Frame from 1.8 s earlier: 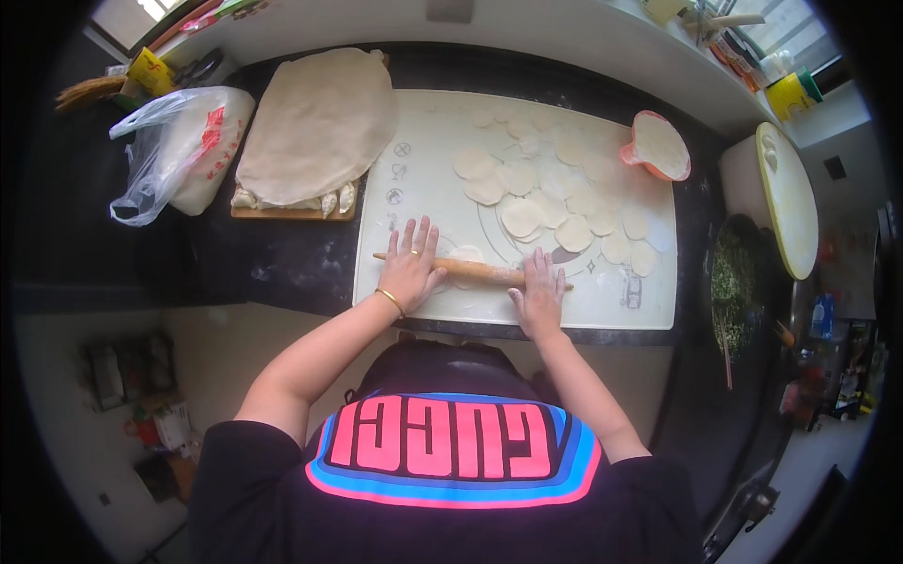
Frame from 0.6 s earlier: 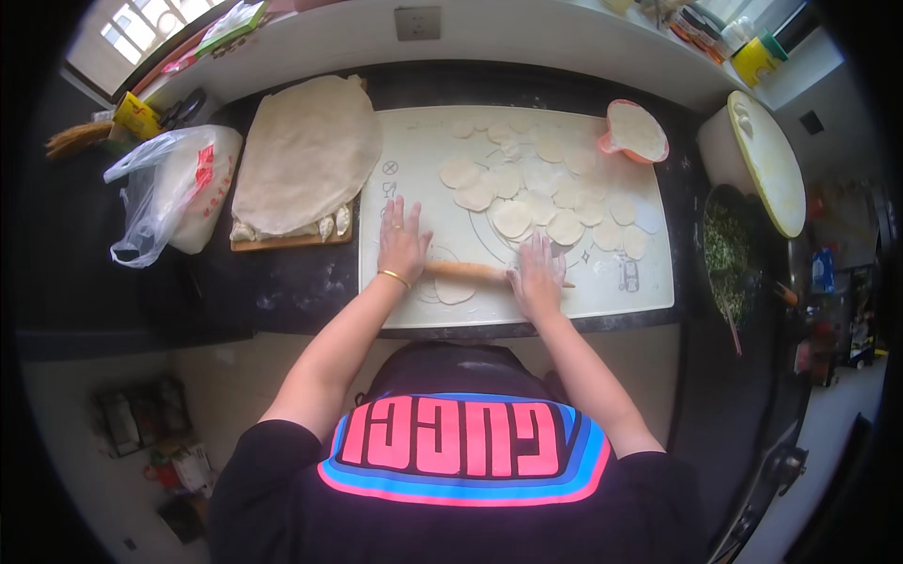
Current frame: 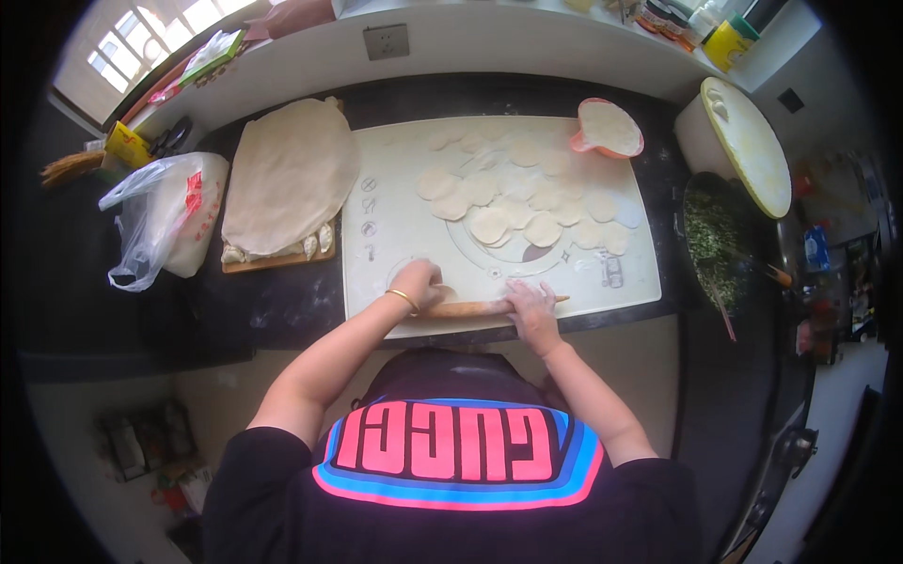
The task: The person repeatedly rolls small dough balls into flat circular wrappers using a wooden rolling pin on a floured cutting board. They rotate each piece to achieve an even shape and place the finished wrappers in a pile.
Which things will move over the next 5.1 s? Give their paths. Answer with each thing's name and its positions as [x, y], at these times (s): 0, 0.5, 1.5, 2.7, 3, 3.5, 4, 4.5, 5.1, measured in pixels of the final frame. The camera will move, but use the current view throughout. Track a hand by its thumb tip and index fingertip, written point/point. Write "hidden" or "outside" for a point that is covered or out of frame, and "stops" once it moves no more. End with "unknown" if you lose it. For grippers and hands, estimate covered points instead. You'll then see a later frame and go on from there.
wooden rolling pin: [470, 309] [480, 301] [474, 305] [452, 274] [451, 283] [461, 305] [468, 311] [454, 300] [461, 308]
round dough wrapper: [439, 289] [548, 208] hidden hidden hidden hidden hidden hidden hidden
round dough wrapper: hidden hidden [451, 252] [434, 285] stops
left hand: [437, 291]/[436, 281] [528, 224]/[530, 218] [455, 253]/[446, 252] [417, 260]/[402, 224] [412, 269]/[398, 235] [441, 283]/[443, 273] [432, 294]/[424, 276] [415, 283]/[406, 247] [431, 302]/[425, 271]
right hand: [511, 315]/[507, 298] [514, 307]/[512, 286] [515, 311]/[515, 292] [484, 278]/[494, 246] [478, 300]/[490, 258] [494, 303]/[491, 293] [506, 319]/[503, 303] [477, 310]/[489, 268] [492, 312]/[489, 299]

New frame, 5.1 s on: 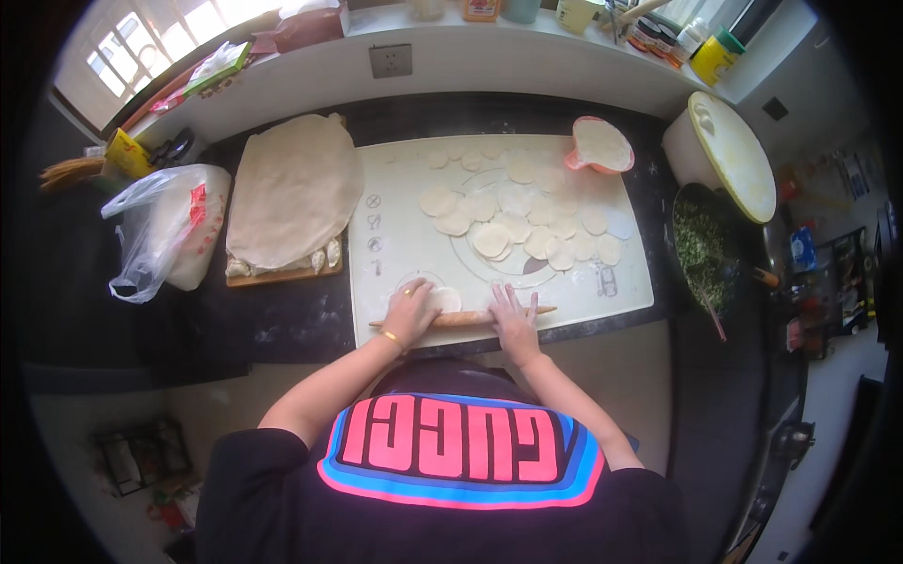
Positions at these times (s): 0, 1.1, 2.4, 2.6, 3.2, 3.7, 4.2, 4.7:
round dough wrapper: [443, 299] [446, 296] [435, 294] [436, 302] [512, 225] [512, 225] hidden hidden
round dough wrapper: hidden hidden hidden hidden [440, 159] [423, 167] [430, 296] [447, 296]
left hand: [436, 314]/[429, 284] [440, 307]/[443, 277] [433, 303]/[427, 273] [439, 303]/[436, 295] [493, 200]/[491, 196] [431, 183]/[423, 177] [427, 295]/[422, 283] [441, 305]/[440, 286]
right hand: [494, 322]/[492, 310] [489, 325]/[487, 311] [479, 330]/[475, 312] [496, 327]/[493, 313] [501, 329]/[506, 307] [500, 333]/[504, 311] [506, 327]/[510, 305] [497, 314]/[499, 294]

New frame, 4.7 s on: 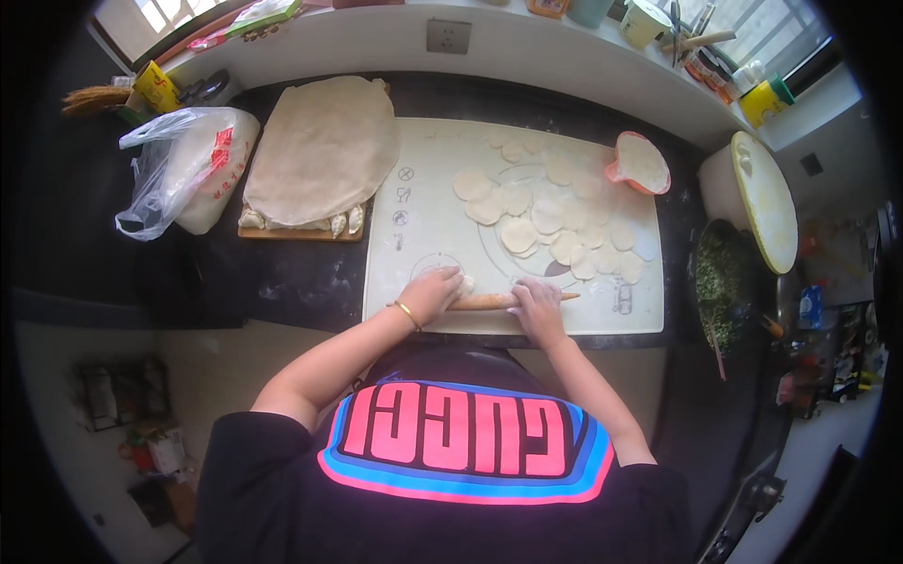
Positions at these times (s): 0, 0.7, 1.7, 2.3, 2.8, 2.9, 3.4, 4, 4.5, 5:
wooden rolling pin: [484, 302] [467, 284] [483, 294] [466, 269] [469, 277] [466, 293] [466, 295] [468, 269] [465, 268] [463, 308]
left hand: [455, 292]/[458, 272] [422, 276]/[408, 242] [454, 279]/[450, 274] [425, 260]/[403, 229] [425, 266]/[408, 231] [423, 280]/[408, 244] [443, 278]/[443, 249] [432, 252]/[426, 214] [427, 257]/[416, 221] [458, 281]/[461, 262]
right hand: [509, 311]/[516, 292] [502, 297]/[512, 258] [513, 288]/[513, 277] [493, 268]/[502, 236] [488, 281]/[506, 243] [483, 302]/[500, 263] [489, 313]/[495, 293] [490, 269]/[511, 243] [489, 270]/[511, 240] [500, 324]/[503, 307]

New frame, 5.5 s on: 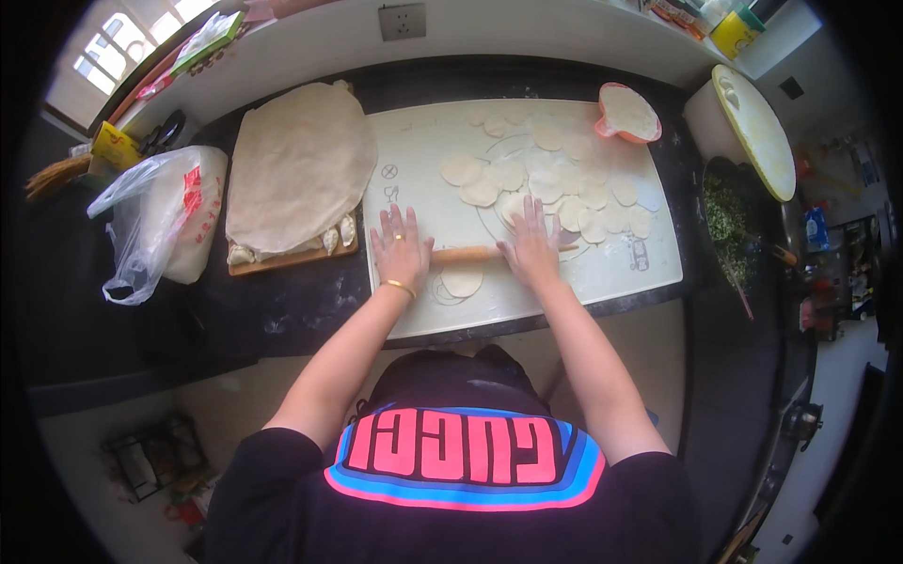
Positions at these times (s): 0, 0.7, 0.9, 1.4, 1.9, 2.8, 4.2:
wooden rolling pin: [473, 255] [474, 296] [473, 294] [497, 311] [502, 294] [503, 297] [481, 278]
round dough wrapper: [461, 279] [461, 279] [461, 279] [464, 280] [507, 174] hidden hidden
round dough wrapper: hidden hidden hidden hidden [493, 127] [470, 173] [471, 270]
left hand: [430, 249]/[410, 214] [450, 288]/[443, 252] [441, 280]/[432, 247] [457, 274]/[453, 260] [499, 172]/[500, 174] [472, 182]/[461, 177] [458, 298]/[432, 262]
right hand: [499, 248]/[513, 221] [507, 314]/[510, 293] [504, 307]/[505, 287] [533, 311]/[534, 297] [532, 298]/[534, 276] [532, 303]/[534, 277] [511, 284]/[508, 249]

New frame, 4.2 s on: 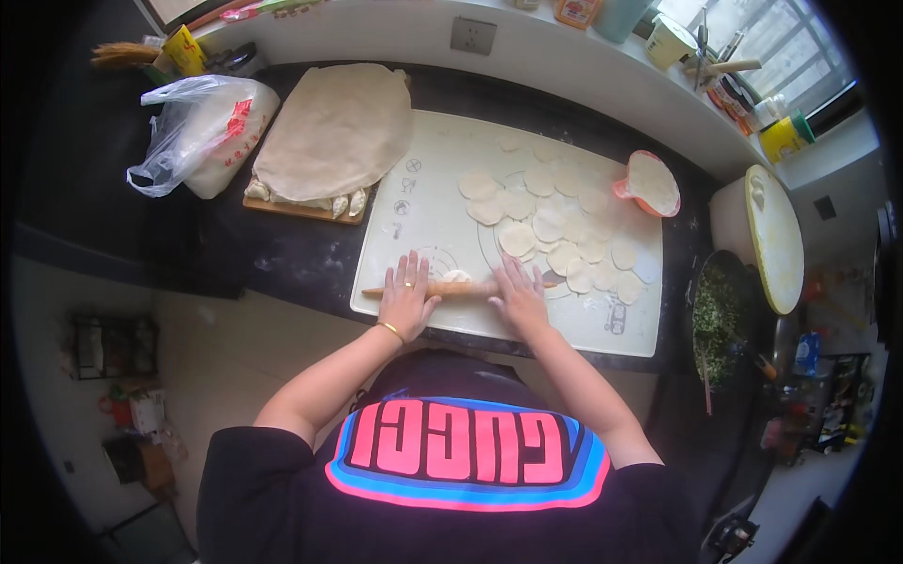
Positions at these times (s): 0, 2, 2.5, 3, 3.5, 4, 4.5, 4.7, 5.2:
wooden rolling pin: [463, 289] [469, 278] [475, 302] [496, 318] [523, 296] [532, 269] [512, 259] [496, 259] [466, 267]
round dough wrapper: [456, 279] [462, 286] [470, 297] [449, 236] [458, 277] [466, 272] [458, 272] [452, 278] [455, 279]
left hand: [435, 300]/[423, 259] [433, 250]/[417, 216] [470, 302]/[471, 278] [442, 249]/[445, 234] [460, 301]/[468, 263] [465, 265]/[455, 258] [457, 306]/[460, 267] [451, 316]/[458, 272] [427, 258]/[410, 222]
right hand: [489, 305]/[497, 272] [499, 281]/[523, 248] [506, 318]/[508, 301] [535, 336]/[539, 321] [561, 330]/[567, 314] [566, 313]/[574, 297] [550, 300]/[557, 283] [537, 296]/[542, 279] [498, 274]/[513, 241]

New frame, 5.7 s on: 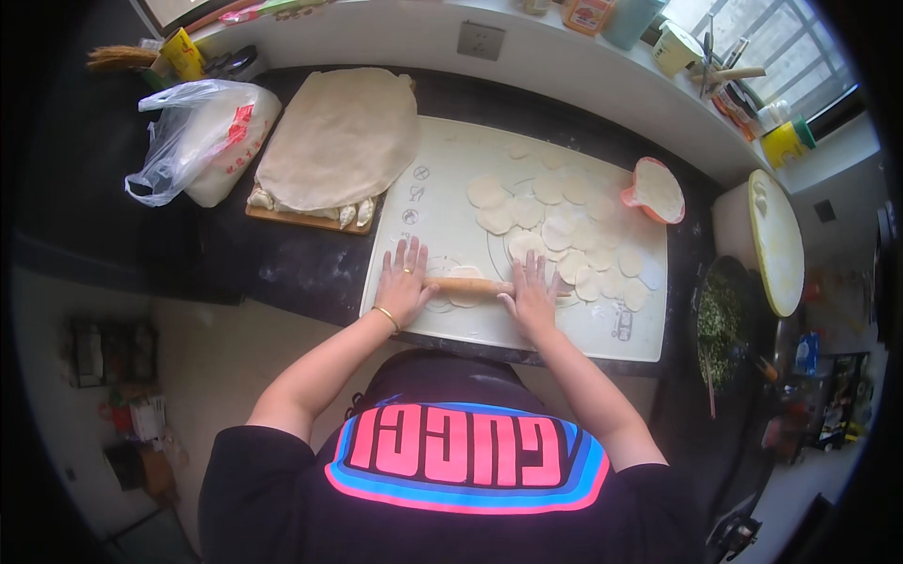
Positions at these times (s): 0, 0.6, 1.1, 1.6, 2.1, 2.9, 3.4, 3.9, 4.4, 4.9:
wooden rolling pin: [471, 286] [481, 302] [487, 315] [486, 320] [491, 321] [486, 319] [496, 320] [476, 296] [477, 285] [484, 272]
round dough wrapper: [464, 285] [472, 275] [449, 240] [453, 173] [455, 171] stops
round dough wrapper: [518, 149] [518, 149] [518, 149] [518, 149] [517, 156] [464, 272] [461, 282] [473, 287] stops
left hand: [433, 279]/[419, 240] [469, 280]/[468, 255] [443, 230]/[441, 224] [445, 164]/[442, 153] [518, 164]/[510, 147] [465, 295]/[465, 265] [475, 324]/[467, 280] [438, 298]/[422, 257] unknown
right hand: [501, 287]/[520, 253] [511, 316]/[514, 302] [513, 327]/[522, 306] [513, 331]/[525, 308] [511, 333]/[524, 309] [516, 329]/[526, 310] [524, 332]/[532, 313] [500, 303]/[509, 282] [499, 289]/[521, 252] [508, 272]/[528, 236]

